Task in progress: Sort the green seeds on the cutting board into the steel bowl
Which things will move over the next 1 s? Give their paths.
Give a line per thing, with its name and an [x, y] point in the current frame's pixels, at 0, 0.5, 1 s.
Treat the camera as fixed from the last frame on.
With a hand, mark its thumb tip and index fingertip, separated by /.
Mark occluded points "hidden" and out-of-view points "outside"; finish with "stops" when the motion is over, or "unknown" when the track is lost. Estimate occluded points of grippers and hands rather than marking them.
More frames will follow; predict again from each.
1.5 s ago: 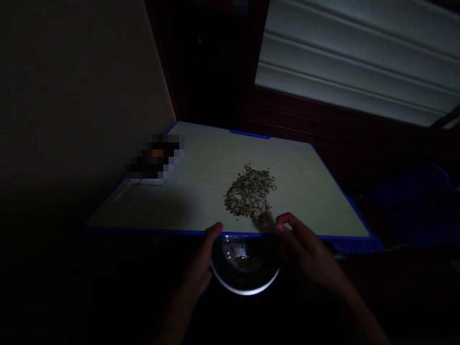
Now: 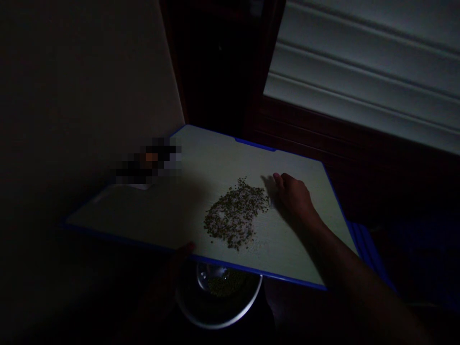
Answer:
right hand: [272, 186]/[275, 180] [282, 197]/[279, 190] [263, 256]/[261, 259]

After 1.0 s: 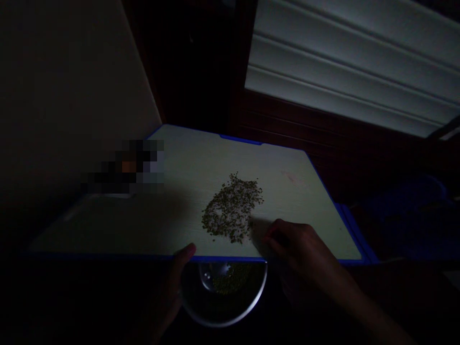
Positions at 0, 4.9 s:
right hand: [268, 243]/[267, 246] [245, 204]/[246, 206]

